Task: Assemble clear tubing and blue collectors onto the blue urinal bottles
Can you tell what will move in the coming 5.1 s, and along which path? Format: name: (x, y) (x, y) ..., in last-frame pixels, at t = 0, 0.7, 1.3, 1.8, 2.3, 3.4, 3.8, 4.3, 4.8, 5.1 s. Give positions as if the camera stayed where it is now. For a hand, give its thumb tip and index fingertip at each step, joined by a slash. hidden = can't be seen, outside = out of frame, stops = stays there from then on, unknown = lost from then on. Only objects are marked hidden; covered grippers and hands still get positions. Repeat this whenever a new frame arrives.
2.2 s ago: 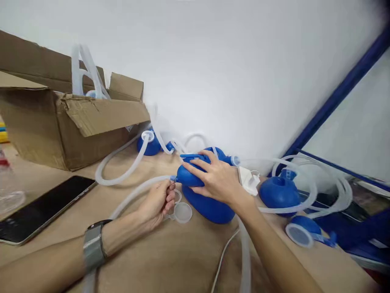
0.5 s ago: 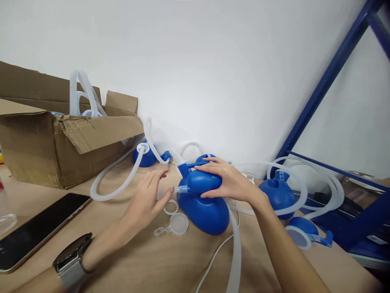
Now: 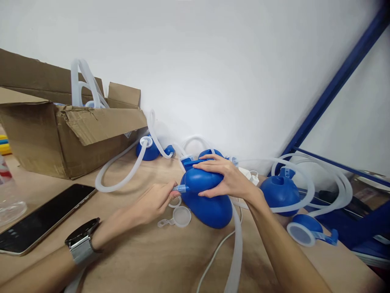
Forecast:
blue collector cup with handle: (202, 180) (202, 173) (202, 170) (199, 171) (201, 169) (200, 169) (198, 174) (194, 179) (193, 182) (262, 139)
clear corrugated tube: (174, 190) (173, 181) (145, 196) (143, 195) (143, 193) (144, 196) (137, 202) (78, 281) (109, 234) (123, 213)
left hand: (178, 191)/(172, 200) (178, 189)/(176, 188) (179, 182)/(185, 186) (177, 182)/(176, 193) (174, 183)/(173, 192) (174, 182)/(172, 202) (182, 190)/(181, 182) (187, 193)/(172, 201) unknown
right hand: (199, 194)/(191, 167) (199, 185)/(194, 160) (198, 182)/(197, 158) (195, 184)/(191, 163) (200, 182)/(211, 147) (201, 179)/(201, 159) (200, 184)/(198, 162) (201, 189)/(193, 175) (206, 190)/(193, 182) (255, 162)/(263, 137)

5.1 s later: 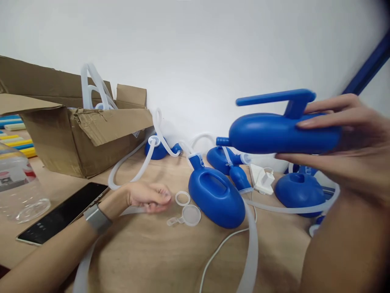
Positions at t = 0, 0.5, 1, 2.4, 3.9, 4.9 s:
blue collector cup with handle: (282, 133) (222, 162) (202, 170) (174, 187) (178, 188) (181, 190)
clear corrugated tube: (133, 211) (138, 195) stops
white plastic ring: (182, 198) (183, 198) (167, 178) hidden (180, 172) (183, 176)
left hand: (178, 193)/(160, 205) (184, 204)/(189, 193) (173, 170)/(178, 168) (170, 167)/(177, 164) (179, 169)/(180, 163) (182, 191)/(183, 164)
right hand: (273, 159)/(284, 130) (229, 165)/(231, 129) (203, 176)/(202, 140) (163, 197)/(170, 169) (168, 189)/(185, 163) (172, 190)/(184, 171)

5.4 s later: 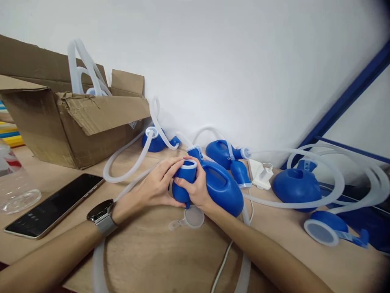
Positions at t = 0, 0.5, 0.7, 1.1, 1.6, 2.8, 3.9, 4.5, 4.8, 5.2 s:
blue collector cup with handle: (183, 182) (214, 142) (228, 149) (215, 167) (200, 178) (186, 193) (198, 169) stops
white plastic ring: (188, 164) (206, 122) (216, 134) (199, 159) (180, 169) (176, 176) (193, 149) (191, 151) stops
translucent round lid with strap: (194, 216) (194, 216) (193, 215) (188, 189) (177, 169) (177, 174) (194, 148) (192, 150) (188, 152) (189, 151)
left hand: (187, 206)/(185, 159) (195, 202)/(182, 157) (196, 229)/(203, 201) (190, 201)/(198, 175) (182, 181)/(183, 155) (192, 181)/(188, 156) (176, 166)/(181, 162) (181, 175)/(185, 165) (181, 175)/(184, 169) (182, 175)/(185, 169)
right hand: (175, 176)/(184, 159) (204, 157)/(212, 132) (232, 155)/(225, 130) (223, 169)/(208, 157) (198, 185)/(185, 159) (182, 190)/(179, 173) (201, 163)/(201, 143) (195, 166)/(199, 144) (192, 168)/(197, 146) (192, 170)/(196, 146)

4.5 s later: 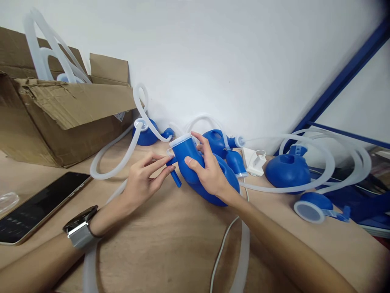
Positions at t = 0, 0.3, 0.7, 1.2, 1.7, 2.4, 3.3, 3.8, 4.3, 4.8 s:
left hand: (172, 167)/(175, 157) (171, 167)/(174, 161) (172, 167)/(176, 161) (173, 166)/(178, 162) (175, 161)/(173, 160) (171, 159)/(170, 162) (174, 157)/(168, 158) (173, 156)/(171, 159) (170, 151)/(169, 156) (169, 154)/(168, 159)
right hand: (185, 157)/(190, 134) (183, 159)/(187, 136) (183, 161)/(187, 136) (181, 162)/(185, 136) (185, 157)/(191, 136) (186, 154)/(191, 138) (190, 151)/(192, 137) (189, 153)/(192, 136) (191, 150)/(188, 138) (192, 147)/(187, 140)

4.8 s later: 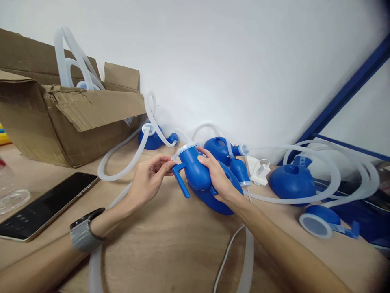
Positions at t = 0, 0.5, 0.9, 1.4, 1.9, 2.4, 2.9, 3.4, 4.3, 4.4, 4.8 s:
blue collector cup with handle: (195, 168) (195, 168) (198, 166) (203, 160) (207, 154) (210, 148) (211, 155) (205, 162) (212, 148) (212, 149) (206, 153)
clear corrugated tube: (121, 196) (121, 196) (121, 196) (121, 196) (114, 223) (103, 247) (96, 263) (106, 255) (137, 173) (138, 174) (135, 175)
white plastic ring: (186, 148) (188, 149) (190, 147) (199, 140) (214, 139) (230, 137) (233, 145) (226, 150) (237, 148) (236, 149) (230, 151)
translucent round lid with strap: (185, 146) (187, 148) (189, 145) (198, 138) (215, 137) (233, 136) (236, 144) (228, 148) (239, 148) (239, 149) (232, 151)
left hand: (178, 159)/(175, 164) (181, 163)/(175, 167) (183, 162)/(177, 165) (166, 161)/(164, 162) (169, 164)/(172, 157) (184, 175)/(185, 178) (183, 177)/(179, 184) (189, 182)/(186, 191) (174, 156)/(178, 158) (175, 158)/(181, 160) (175, 160)/(176, 170)
right hand: (198, 154)/(193, 147) (197, 156)/(196, 145) (200, 154)/(199, 141) (206, 152)/(209, 132) unknown

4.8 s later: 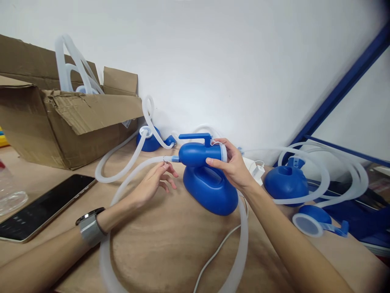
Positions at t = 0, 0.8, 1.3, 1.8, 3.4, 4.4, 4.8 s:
blue collector cup with handle: (200, 155) (195, 159) (193, 165) (197, 161) (215, 161) (189, 148) (189, 143)
clear corrugated tube: (131, 176) (129, 176) (129, 176) (127, 176) (177, 215) (173, 215) (178, 196)
white plastic ring: (222, 153) (217, 159) (214, 168) (218, 160) (223, 170) (186, 155) (186, 144)
translucent round lid with strap: (225, 153) (218, 159) (216, 168) (220, 160) (224, 172) (186, 155) (186, 144)
blue urinal bottle: (211, 188) (211, 188) (211, 188) (211, 188) (211, 188) (170, 165) (170, 150)
left hand: (171, 161)/(172, 171) (170, 166)/(165, 176) (167, 171)/(164, 177) (171, 162)/(173, 177) (168, 164)/(156, 158) (167, 164)/(159, 152) (169, 169)/(160, 151)
right hand: (206, 162)/(212, 144) (200, 167)/(206, 149) (199, 179)/(202, 164) (202, 171)/(208, 154) (215, 165)/(220, 145) (171, 165)/(192, 134) (174, 150)/(198, 132)

